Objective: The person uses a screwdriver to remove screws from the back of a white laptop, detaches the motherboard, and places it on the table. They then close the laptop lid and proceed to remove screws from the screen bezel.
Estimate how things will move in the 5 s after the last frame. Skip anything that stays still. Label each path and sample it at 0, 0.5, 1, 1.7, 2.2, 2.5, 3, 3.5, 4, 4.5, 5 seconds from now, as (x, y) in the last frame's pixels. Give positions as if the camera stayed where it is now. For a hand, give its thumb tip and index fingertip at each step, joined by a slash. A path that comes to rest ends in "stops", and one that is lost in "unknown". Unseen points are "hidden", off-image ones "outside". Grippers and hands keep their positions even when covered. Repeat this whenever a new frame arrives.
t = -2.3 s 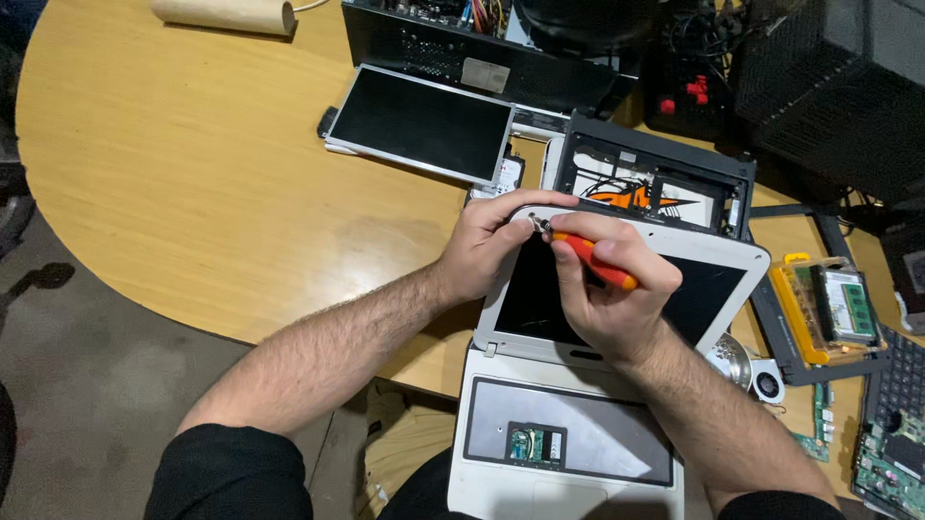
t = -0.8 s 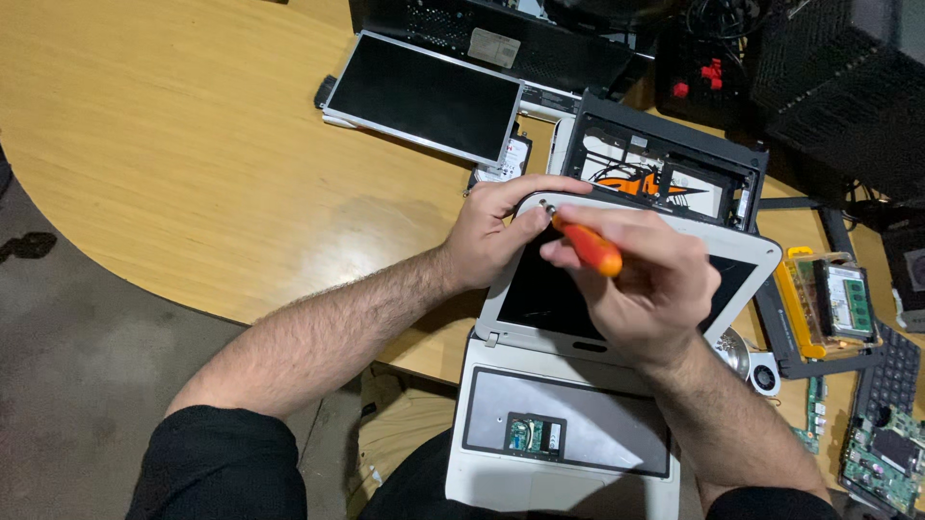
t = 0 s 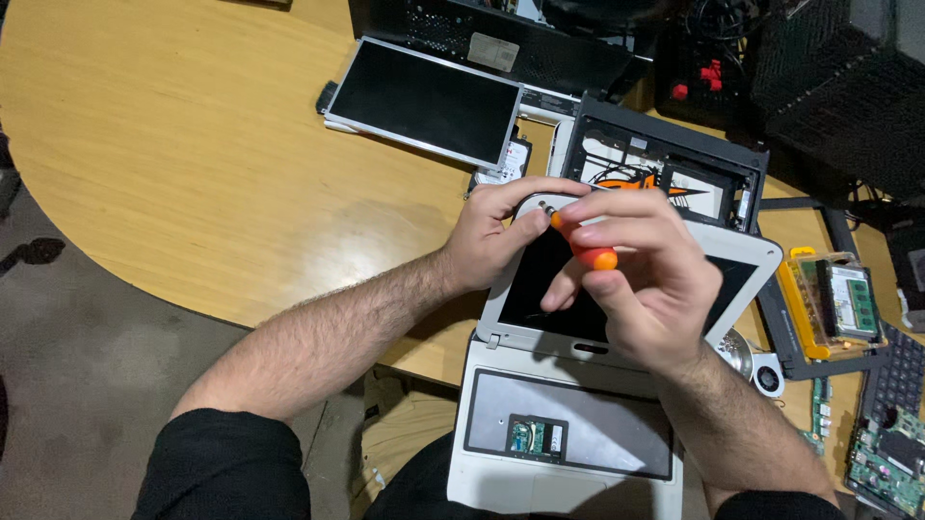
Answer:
red and orange screwdriver: (581, 241) (585, 255) (605, 227) (610, 227) (601, 232) (605, 232) (606, 226) (607, 229) (629, 225) (824, 365) (797, 380)
white laptop: (588, 361) (591, 362) (591, 361) (591, 361) (592, 361) (592, 361) (592, 361) (593, 360) (595, 360) (615, 355) (626, 361)
left hand: (548, 211)/(582, 190) (550, 211)/(581, 191) (551, 211)/(582, 190) (550, 211)/(582, 190) (551, 209)/(581, 189) (550, 209)/(580, 190) (550, 210)/(579, 189) (551, 209)/(580, 189) (553, 222)/(583, 190) (552, 221)/(567, 185) (580, 211)/(591, 195)
right hand: (602, 273)/(583, 235) (582, 307)/(626, 259) (636, 256)/(612, 205) (659, 254)/(619, 200) (620, 261)/(634, 224) (623, 266)/(644, 228) (658, 248)/(606, 211) (632, 258)/(643, 220) (690, 249)/(676, 211) (835, 362)/(839, 351) (772, 369)/(778, 371)

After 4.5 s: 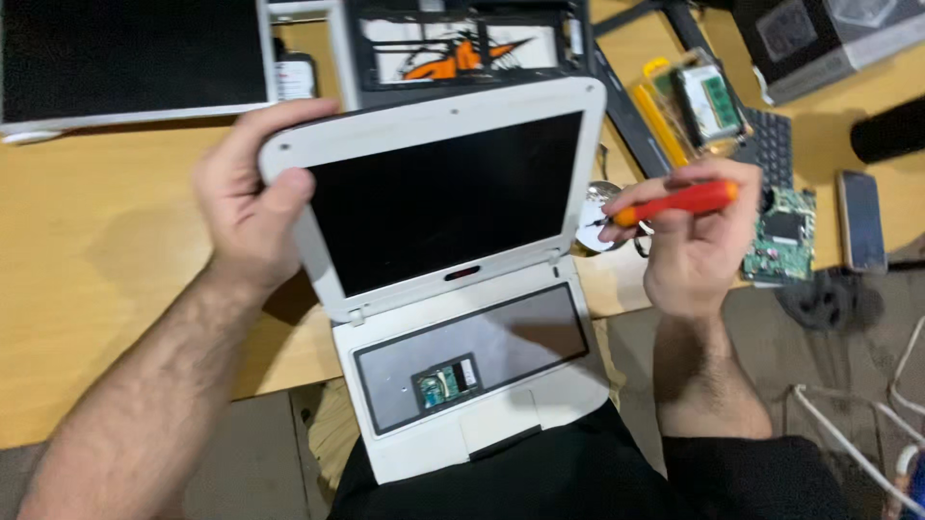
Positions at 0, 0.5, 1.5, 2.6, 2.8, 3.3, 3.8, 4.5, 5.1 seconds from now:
red and orange screwdriver: (668, 205) (668, 213) (696, 119) (683, 148) (698, 144) (697, 149) (686, 144) (701, 149) (696, 137)
white laptop: (460, 289) (484, 282) (474, 278) (477, 287) stops
left hand: (300, 173)/(322, 108) (349, 137)/(352, 110) (588, 128)/(550, 102) (589, 141)/(559, 100) (583, 123)/(565, 102) (593, 136)/(559, 104) (590, 135)/(558, 103) (590, 139)/(557, 105) (597, 136)/(556, 102)
right hand: (676, 197)/(678, 183) (643, 211)/(650, 210) (649, 99)/(704, 102) (632, 130)/(696, 130) (633, 136)/(765, 153) (668, 158)/(762, 169) (674, 174)/(735, 164) (751, 196)/(749, 157) (777, 162)/(728, 128)

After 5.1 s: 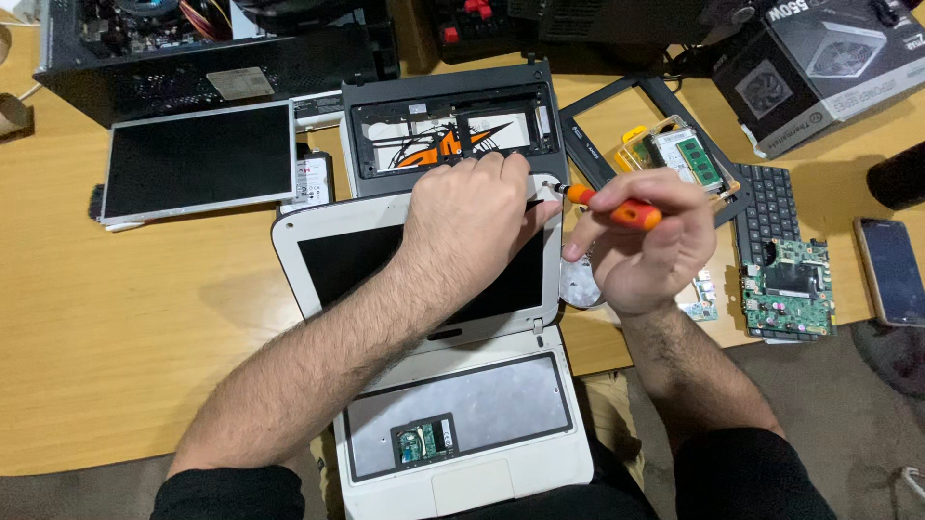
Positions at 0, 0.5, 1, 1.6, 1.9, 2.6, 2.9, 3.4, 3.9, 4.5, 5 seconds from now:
red and orange screwdriver: (608, 205) (601, 209) (613, 202) (614, 198) (616, 198) (618, 200) (619, 197) (621, 193) (624, 194) (654, 233) (627, 254)
left hand: (546, 205)/(509, 179) (544, 206)/(508, 180) (546, 205)/(509, 180) (545, 205)/(509, 182) (547, 205)/(510, 180) (547, 206)/(511, 182) (546, 203)/(510, 182) (544, 205)/(511, 180) (542, 204)/(510, 179) (537, 237)/(521, 155) (452, 227)/(435, 153)
right hand: (679, 224)/(638, 196) (640, 243)/(637, 203) (681, 225)/(654, 177) (687, 214)/(636, 183) (698, 211)/(642, 189) (697, 214)/(639, 185) (697, 210)/(651, 175) (689, 213)/(662, 169) (687, 212)/(659, 177) (627, 232)/(655, 210) (600, 260)/(624, 247)

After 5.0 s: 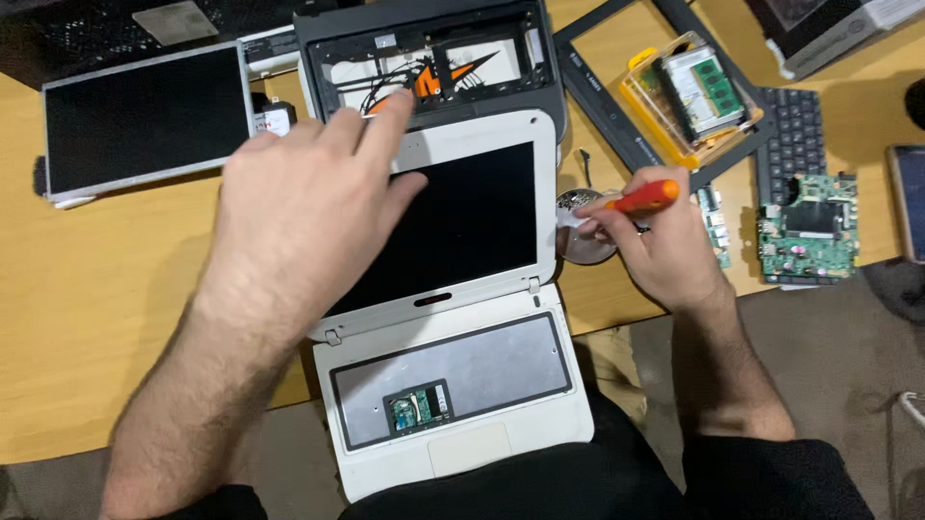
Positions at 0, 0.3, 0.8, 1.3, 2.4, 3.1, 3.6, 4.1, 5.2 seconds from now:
red and orange screwdriver: (630, 202) (644, 184) (661, 115) (655, 140) (662, 126) (666, 112) (630, 170) (648, 139) (650, 137)
left hand: (427, 185)/(398, 95) (388, 152)/(365, 152) (529, 147)/(519, 78) (535, 145)/(503, 137) (536, 144)/(509, 136) (529, 140)/(517, 134) (531, 144)/(514, 130) (531, 149)/(515, 130) (533, 153)/(514, 141)
right hand: (601, 210)/(628, 195) (610, 180)/(632, 174) (630, 108)/(640, 90) (603, 140)/(633, 121) (624, 124)/(637, 109) (621, 112)/(622, 95) (567, 153)/(588, 141) (601, 136)/(608, 118) (603, 131)/(611, 121)

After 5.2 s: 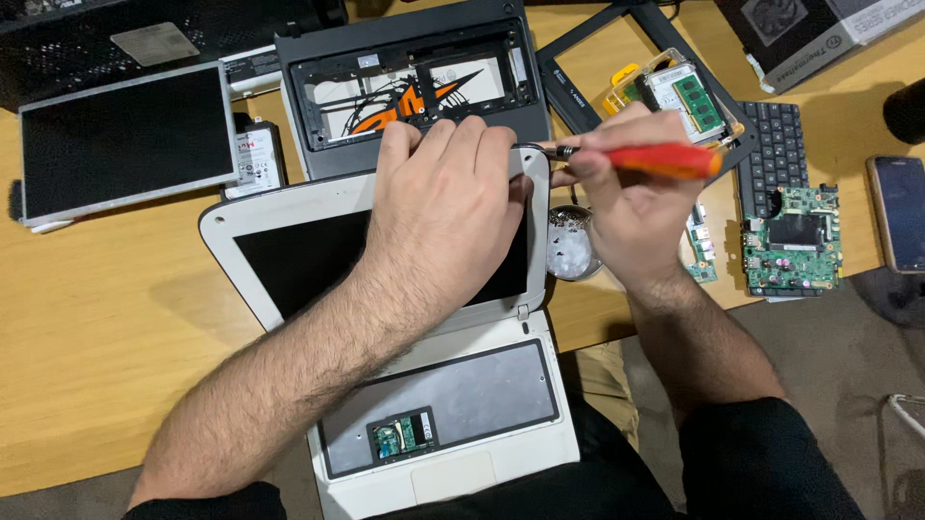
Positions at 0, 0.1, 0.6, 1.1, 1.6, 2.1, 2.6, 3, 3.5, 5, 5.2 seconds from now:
red and orange screwdriver: (632, 157) (637, 140) (612, 109) (633, 110) (652, 140) (653, 219) (634, 257) (641, 237) (643, 199) (622, 302) (623, 301)
white laptop: (421, 331) (420, 330) (422, 328) (428, 328) (437, 330) (441, 329) (442, 327) (439, 326) (436, 325) stops
left hand: (517, 173)/(497, 161) (516, 170)/(498, 158) (518, 148)/(529, 140) (550, 146)/(527, 157) (532, 154)/(540, 153) (537, 158)/(546, 157) (551, 159)/(549, 154) (538, 155)/(541, 154) (530, 144)/(532, 151) (541, 192)/(547, 155) (539, 192)/(547, 155)
right hand: (585, 152)/(593, 142) (599, 133)/(605, 125) (611, 91)/(588, 112) (623, 98)/(603, 108) (627, 130)/(624, 139) (616, 202)/(634, 195) (602, 242)/(625, 236) (615, 222)/(625, 220) (620, 181)/(629, 192) (591, 287)/(604, 281) (594, 288)/(598, 278)

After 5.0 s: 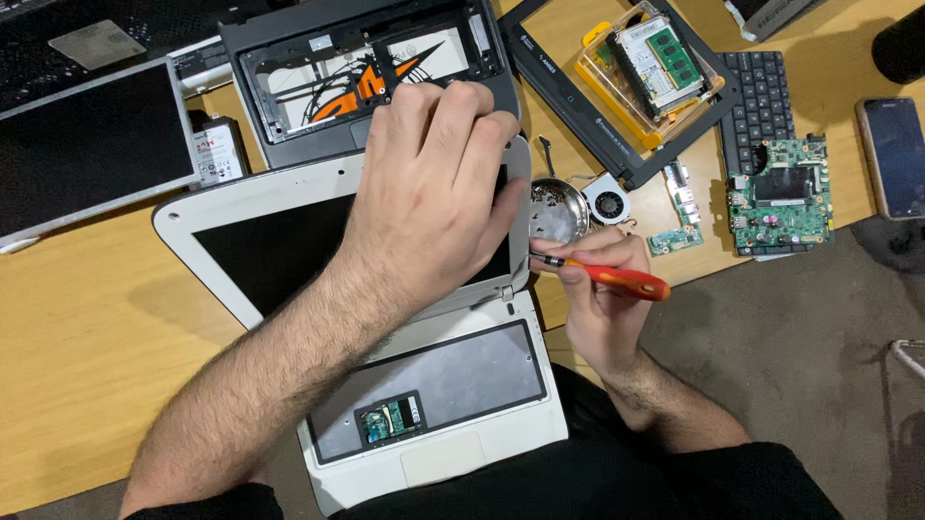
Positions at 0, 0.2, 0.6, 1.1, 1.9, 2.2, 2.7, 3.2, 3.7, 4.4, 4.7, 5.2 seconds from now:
red and orange screwdriver: (601, 274) (602, 274) (605, 245) (602, 240) (599, 267) (600, 264) (600, 257) (600, 273) (602, 276) (691, 187) (636, 61) (535, 69)
white laptop: (397, 316) (398, 316) (398, 315) (396, 319) (398, 317) (401, 316) (403, 316) (400, 317) (401, 316) (385, 328) (369, 329) (384, 325)
left hand: (504, 167)/(502, 127) (502, 167)/(503, 127) (505, 167)/(501, 129) (506, 168)/(501, 131) (506, 170)/(501, 130) (505, 171)/(499, 135) (511, 172)/(503, 135) (513, 174)/(504, 136) (514, 170)/(502, 132) (518, 150)/(521, 124) (555, 158)/(530, 134) (544, 201)/(535, 150)
right hand: (567, 262)/(582, 254) (571, 263)/(576, 252) (574, 238)/(583, 241) (565, 238)/(572, 238) (567, 263)/(577, 265) (574, 258)/(582, 254) (573, 247)/(581, 246) (566, 256)/(579, 265) (561, 268)/(575, 263) (679, 169)/(685, 162) (569, 48)/(608, 32) (465, 102)/(478, 90)

